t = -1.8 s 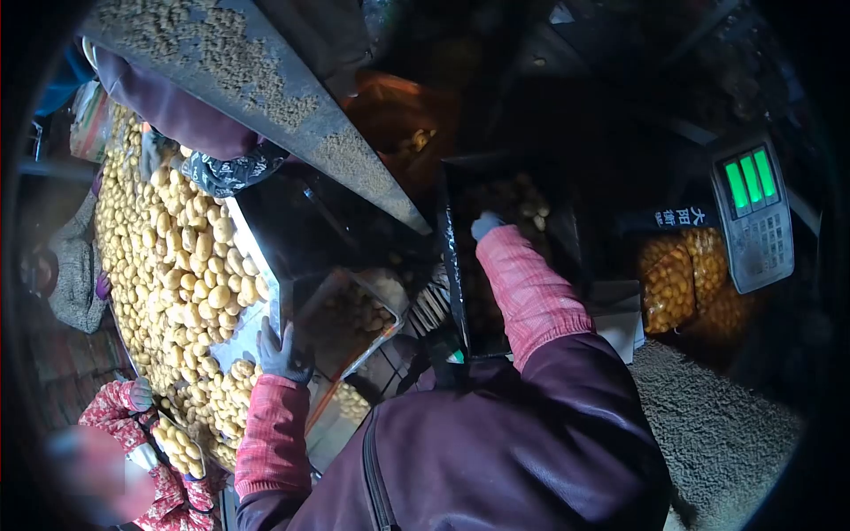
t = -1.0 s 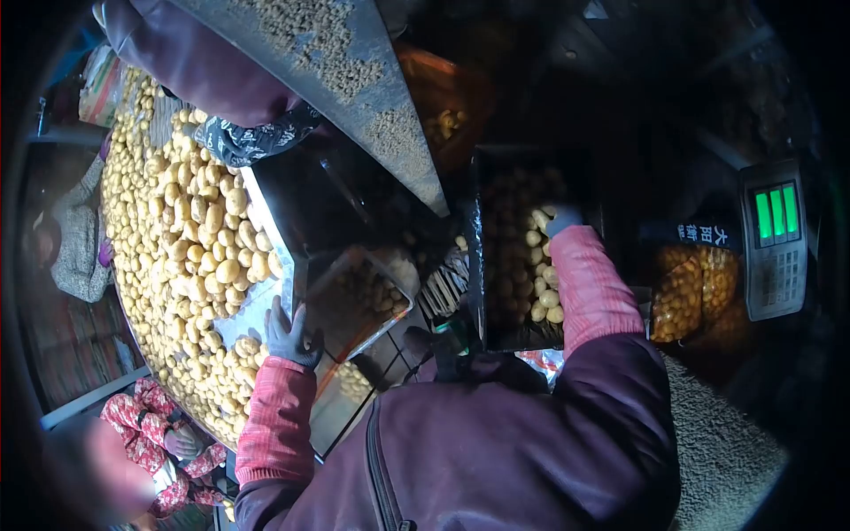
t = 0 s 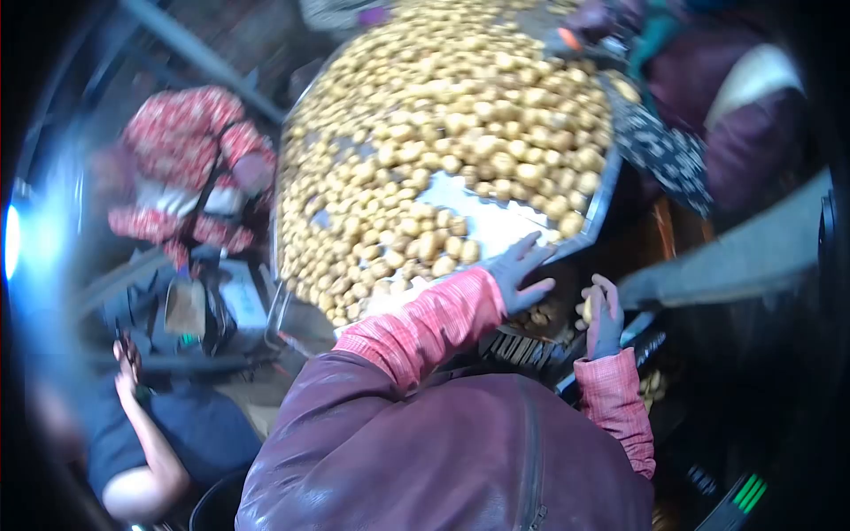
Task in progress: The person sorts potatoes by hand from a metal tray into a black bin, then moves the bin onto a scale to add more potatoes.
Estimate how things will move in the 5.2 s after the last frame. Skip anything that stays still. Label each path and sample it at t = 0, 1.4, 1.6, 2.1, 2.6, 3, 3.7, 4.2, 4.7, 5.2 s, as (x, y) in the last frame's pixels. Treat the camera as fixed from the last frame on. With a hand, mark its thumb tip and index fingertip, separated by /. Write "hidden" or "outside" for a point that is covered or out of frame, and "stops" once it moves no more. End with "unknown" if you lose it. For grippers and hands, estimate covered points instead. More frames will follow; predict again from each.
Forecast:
handful of potatoes: hidden hidden hidden hidden hidden hidden (392, 246) (374, 258) (403, 232) (403, 275)
left hand: (542, 287)/(548, 248) (385, 283)/(374, 255) (367, 284)/(362, 265) (354, 267)/(346, 248) (448, 301)/(448, 265) (396, 270)/(389, 249) (394, 268)/(388, 233) (371, 261)/(368, 240) (406, 244)/(403, 227) (376, 247)/(413, 245)
right hand: (592, 291)/(593, 279) (490, 240)/(497, 227) (490, 240)/(497, 227) (489, 239)/(495, 227) (489, 240)/(496, 231) (490, 242)/(498, 237) (490, 182)/(499, 159) (496, 190)/(507, 169) (464, 223)/(475, 208) (398, 238)/(399, 208)

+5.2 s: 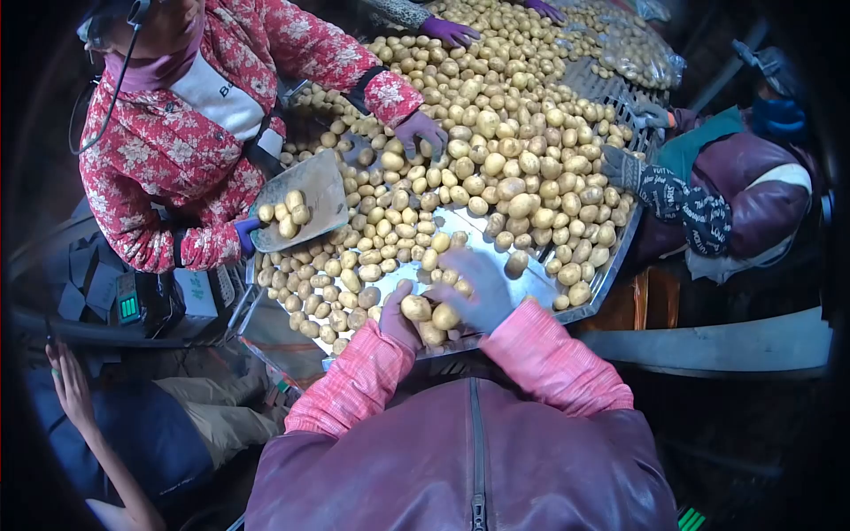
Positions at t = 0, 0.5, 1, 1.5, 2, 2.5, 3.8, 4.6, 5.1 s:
handful of potatoes: (429, 317) (420, 309) (419, 303) (379, 315) (382, 311) (388, 313) (636, 445) hidden hidden
yellow potato: hidden hidden hidden hidden (463, 271) (479, 267) (622, 476) hidden hidden
left hand: (404, 281)/(445, 288) (395, 279)/(437, 278) (391, 276)/(433, 272) (351, 289)/(390, 278) (353, 288)/(395, 279) (361, 285)/(401, 279) (637, 424)/(630, 432) (500, 409)/(503, 398) (426, 370)/(428, 351)
right hand: (444, 283)/(451, 251) (468, 253)/(474, 227) (462, 263)/(462, 241) (472, 268)/(471, 250) (453, 282)/(461, 259) (466, 285)/(476, 253) (622, 471)/(624, 464) (602, 426)/(606, 419) (513, 308)/(514, 294)

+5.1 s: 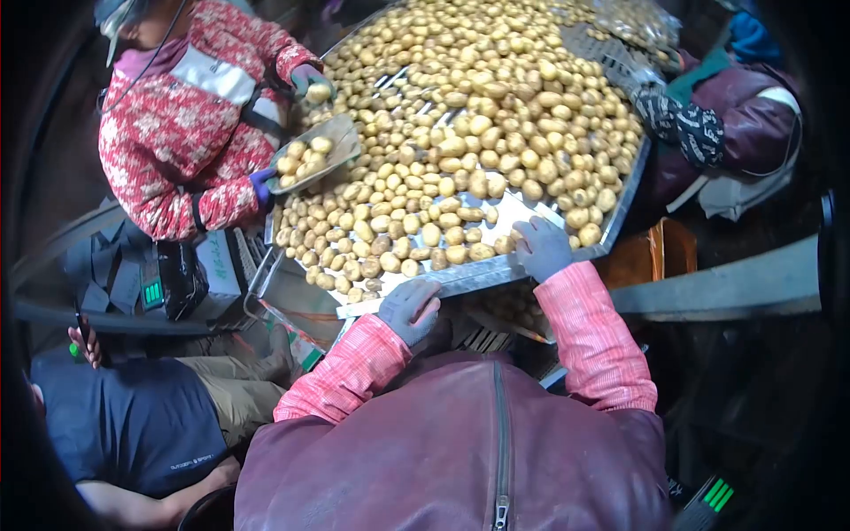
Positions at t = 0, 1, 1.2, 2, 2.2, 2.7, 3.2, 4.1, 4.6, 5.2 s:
handful of potatoes: hidden (406, 261) (405, 266) (397, 260) (397, 260) (403, 260) (477, 277) (530, 353) (622, 416) hidden
yellow potato: hidden hidden hidden hidden hidden (445, 237) (509, 274) (556, 383) (606, 439) hidden
left hand: (436, 304)/(438, 284) (401, 246)/(414, 238) (397, 248)/(411, 237) (369, 233)/(411, 229) (371, 232)/(413, 230) (381, 230)/(427, 235) (462, 245)/(495, 269) (540, 330)/(552, 340) (634, 400)/(628, 401) (542, 368)/(553, 356)
right hand: (522, 245)/(521, 231) (457, 226)/(454, 204) (477, 196)/(467, 174) (418, 196)/(415, 175) (450, 168)/(438, 144) (436, 246)/(429, 229) (483, 283)/(479, 261) (555, 361)/(549, 339) (619, 423)/(622, 411) (647, 386)/(651, 378)

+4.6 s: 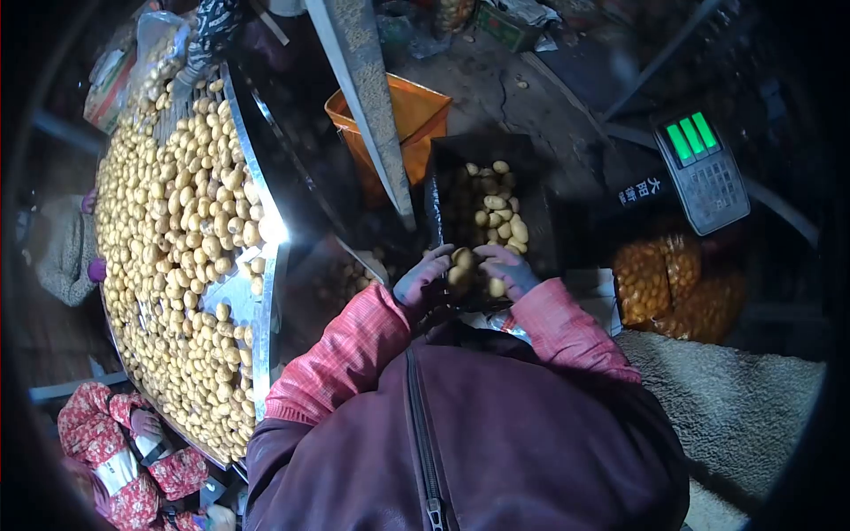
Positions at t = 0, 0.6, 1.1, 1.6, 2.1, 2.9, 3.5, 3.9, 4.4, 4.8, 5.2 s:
handful of potatoes: hidden hidden hidden hidden hidden hidden (220, 388) (203, 381) (211, 380) (221, 389) (217, 400)
left hand: (438, 255)/(453, 250) (365, 333)/(362, 314) (242, 389)/(218, 392) (244, 416)/(228, 414) (246, 394)/(225, 386) (237, 361)/(221, 347) (216, 386)/(214, 378) (190, 376)/(196, 365) (198, 370)/(199, 354) (195, 377)/(205, 359) (200, 402)/(207, 378)
right hand: (482, 265)/(476, 250) (466, 206)/(465, 193) (251, 329)/(233, 323) (243, 334)/(233, 325) (237, 336)/(235, 329) (242, 334)/(232, 323) (208, 318)/(193, 319) (177, 314)/(160, 306) (186, 303)/(177, 302) (197, 346)/(180, 348) (193, 299)/(176, 289)

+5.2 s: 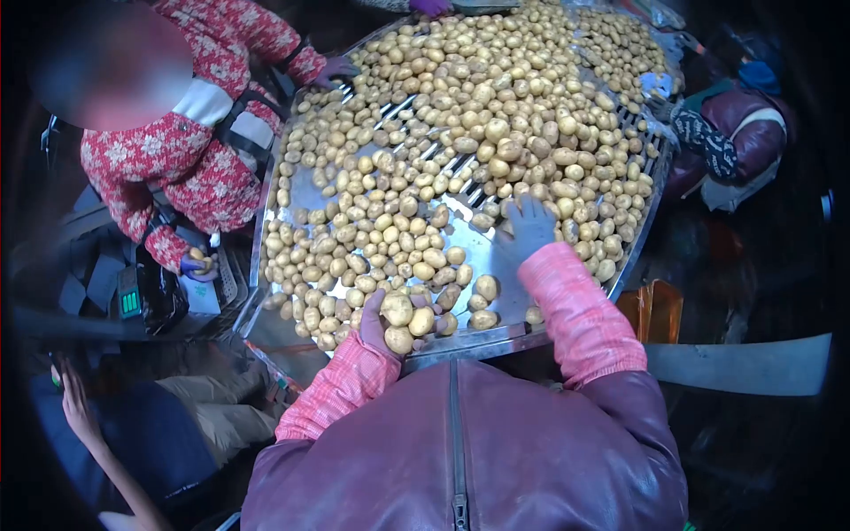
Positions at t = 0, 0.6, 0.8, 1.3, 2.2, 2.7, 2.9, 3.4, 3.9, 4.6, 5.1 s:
handful of potatoes: (404, 321) (399, 331) (401, 334) (404, 339) (381, 334) (377, 336) (367, 336) (371, 338) (406, 361) (573, 435) (572, 439)
handful of potatoes: hidden hidden hidden hidden hidden (551, 276) (527, 268) (517, 263) (573, 368) (607, 454) hidden
left hand: (378, 287)/(425, 298) (372, 296)/(416, 314) (376, 297)/(417, 315) (386, 303)/(425, 292) (360, 307)/(396, 295) (349, 309)/(386, 297) (341, 311)/(378, 297) (347, 312)/(383, 297) (388, 333)/(426, 319) (590, 413)/(593, 423) (588, 419)/(590, 429)
right hand: (496, 236)/(501, 209) (489, 247)/(493, 213) (480, 271)/(484, 240) (443, 291)/(452, 276) (453, 306)/(449, 283) (542, 279)/(543, 265) (519, 275)/(524, 257) (509, 272)/(511, 256) (613, 353)/(570, 340) (627, 452)/(617, 445) (613, 461)/(617, 458)

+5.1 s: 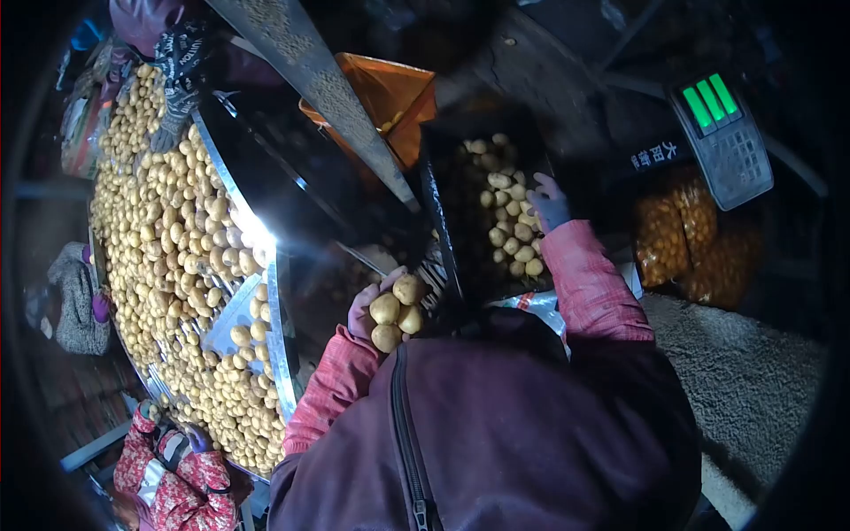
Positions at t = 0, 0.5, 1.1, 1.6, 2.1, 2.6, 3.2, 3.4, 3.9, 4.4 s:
handful of potatoes: (397, 312) (498, 229) hidden hidden hidden hidden hidden hidden hidden hidden
yellow potato: hidden hidden hidden hidden hidden (225, 346) (246, 338) stops
left hand: (370, 288)/(404, 272) (456, 224)/(481, 225) (369, 333)/(371, 319) (299, 418)/(276, 418) (299, 420)/(274, 419) (291, 429)/(267, 427) (275, 432)/(262, 431) (271, 398)/(249, 391) (269, 413)/(253, 408) (241, 423)/(226, 423)
right hand: (527, 192)/(531, 178) (555, 229)/(551, 226) (427, 226)/(420, 217) (266, 319)/(241, 311) (237, 356)/(217, 337) (235, 353)/(212, 344) (254, 346)/(233, 330) stops

